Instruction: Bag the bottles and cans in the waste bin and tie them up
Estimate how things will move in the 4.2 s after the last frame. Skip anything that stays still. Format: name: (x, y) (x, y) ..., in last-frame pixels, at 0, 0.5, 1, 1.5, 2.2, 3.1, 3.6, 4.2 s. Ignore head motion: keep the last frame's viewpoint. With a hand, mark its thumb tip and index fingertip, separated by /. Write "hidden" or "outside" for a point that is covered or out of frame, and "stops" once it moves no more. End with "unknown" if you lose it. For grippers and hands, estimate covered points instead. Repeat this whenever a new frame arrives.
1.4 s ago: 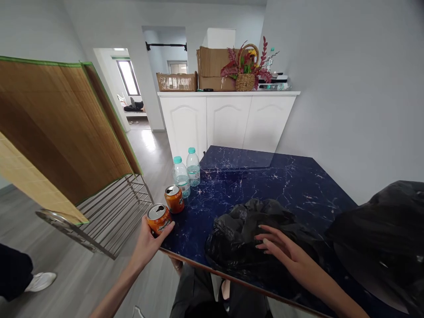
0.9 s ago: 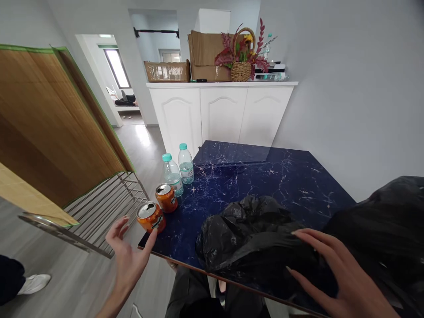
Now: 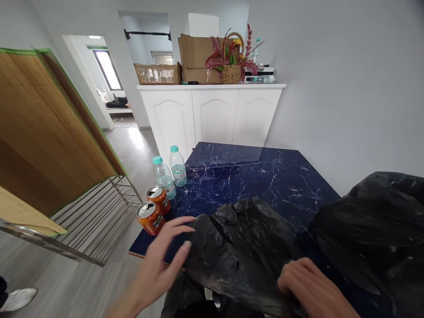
spare black plastic bag: (242, 239) (242, 236) (233, 222) (238, 215) (237, 216) (235, 234) (242, 220) (238, 219)
left hand: (186, 242)/(191, 227) (216, 235)/(224, 218) (216, 233)/(226, 222) (200, 219)/(211, 206) (230, 223)/(230, 205) (193, 253)/(209, 250) (228, 203)/(234, 192) (234, 220)/(246, 205)

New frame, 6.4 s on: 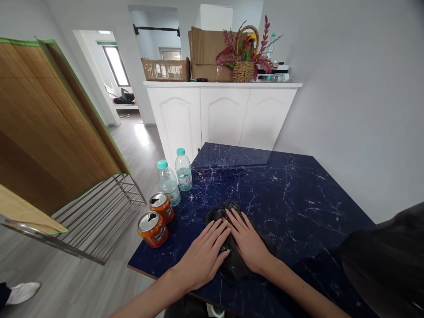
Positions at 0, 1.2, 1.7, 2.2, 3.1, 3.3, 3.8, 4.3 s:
spare black plastic bag: (233, 243) (234, 262) (231, 265) (222, 243) (231, 251) (256, 243) (313, 192) (349, 204)
left hand: (227, 254)/(233, 231) (208, 237)/(211, 221) (219, 242)/(222, 222) (215, 244)/(217, 220) (236, 239)/(235, 208) (251, 235)/(246, 226) (294, 195)/(287, 188) (340, 198)/(335, 174)
right hand: (231, 236)/(221, 217) (238, 226)/(238, 235) (223, 239)/(214, 220) (221, 238)/(214, 219) (248, 231)/(246, 229) (270, 231)/(265, 220) (308, 270)/(297, 250) (303, 265)/(293, 244)

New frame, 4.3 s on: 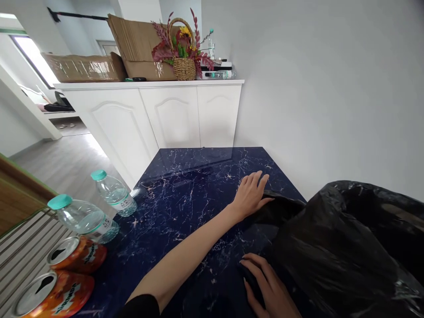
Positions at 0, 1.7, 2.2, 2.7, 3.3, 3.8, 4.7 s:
clear bottle with teal cap: (115, 194) (115, 194) (115, 194) (115, 194) (115, 194) (116, 199) (161, 239)
spare black plastic bag: (275, 210) (259, 292) stops
gray-brown waste bin: (351, 261) (351, 261) (351, 261) (279, 252) (204, 255) (192, 263) (192, 263)
black bin liner bag: (354, 246) (354, 246) (354, 246) (280, 245) (201, 246) (191, 255) (191, 255)
left hand: (275, 198)/(269, 176) (153, 313)/(162, 278) (151, 317)/(160, 282) (151, 317)/(160, 282) (40, 241)/(59, 220) (107, 183)/(108, 173) (158, 245)/(172, 219)

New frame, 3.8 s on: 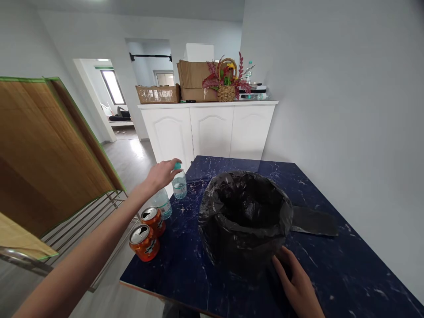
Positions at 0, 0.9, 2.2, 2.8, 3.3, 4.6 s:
orange soda can: (154, 221) (154, 221) (154, 221) (154, 221) (154, 221) (209, 164)
clear bottle with teal cap: (179, 182) (229, 202) (225, 198) stops
clear bottle with teal cap: (163, 203) (163, 203) (164, 189) (247, 203) (244, 225) (244, 225)
left hand: (182, 168)/(180, 162) (236, 199)/(240, 189) (163, 176)/(161, 169) (252, 200)/(255, 185) (245, 199)/(246, 200) (206, 169)/(203, 132)
right hand: (274, 254)/(272, 244) (273, 255)/(269, 245) (285, 254)/(281, 243) (285, 258)/(280, 249) stops

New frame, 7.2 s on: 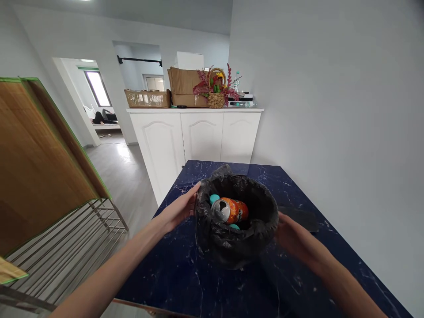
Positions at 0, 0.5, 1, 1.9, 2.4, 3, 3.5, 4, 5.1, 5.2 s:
gray-brown waste bin: (235, 226) (235, 226) (235, 226) (235, 226) (235, 226) (239, 219) (242, 213) stops
black bin liner bag: (236, 218) (246, 206) (244, 196) (235, 203) (241, 188) (243, 171) (241, 167) (255, 145) (143, 274) (149, 269)
left hand: (205, 185)/(212, 197) (201, 163)/(192, 166) (176, 160)/(167, 163) (197, 218)/(203, 197) (205, 145)/(212, 148) (206, 126)/(215, 126) (212, 132)/(216, 126) (196, 64)/(201, 64) (144, 206)/(142, 227) (151, 218)/(152, 232)
right hand: (274, 211)/(259, 209) (305, 187)/(312, 170) (332, 200)/(331, 183) (283, 247)/(270, 222) (282, 152)/(266, 154) (272, 133)/(264, 133) (262, 135)/(256, 132) (301, 82)/(286, 76) (157, 225)/(168, 211) (143, 254)/(159, 210)

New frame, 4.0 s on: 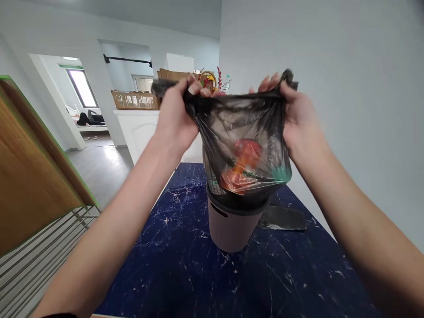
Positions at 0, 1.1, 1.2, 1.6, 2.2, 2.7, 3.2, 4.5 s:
black bin liner bag: (242, 150) (144, 277) (148, 273) (161, 264) (182, 270) (181, 281) (176, 278) (165, 278)
left hand: (183, 71)/(187, 72) (129, 217)/(128, 239) (137, 229)/(139, 243) (162, 268)/(144, 224) (169, 254)/(174, 265) (171, 251)/(180, 254) (165, 246)/(169, 251) (153, 219)/(161, 221)
right hand: (284, 90)/(269, 84) (144, 236)/(157, 220) (129, 269)/(148, 219) (151, 225)/(146, 226) (172, 232)/(173, 271) (186, 278)/(172, 270) (195, 259)/(172, 257) (197, 284)/(190, 304)

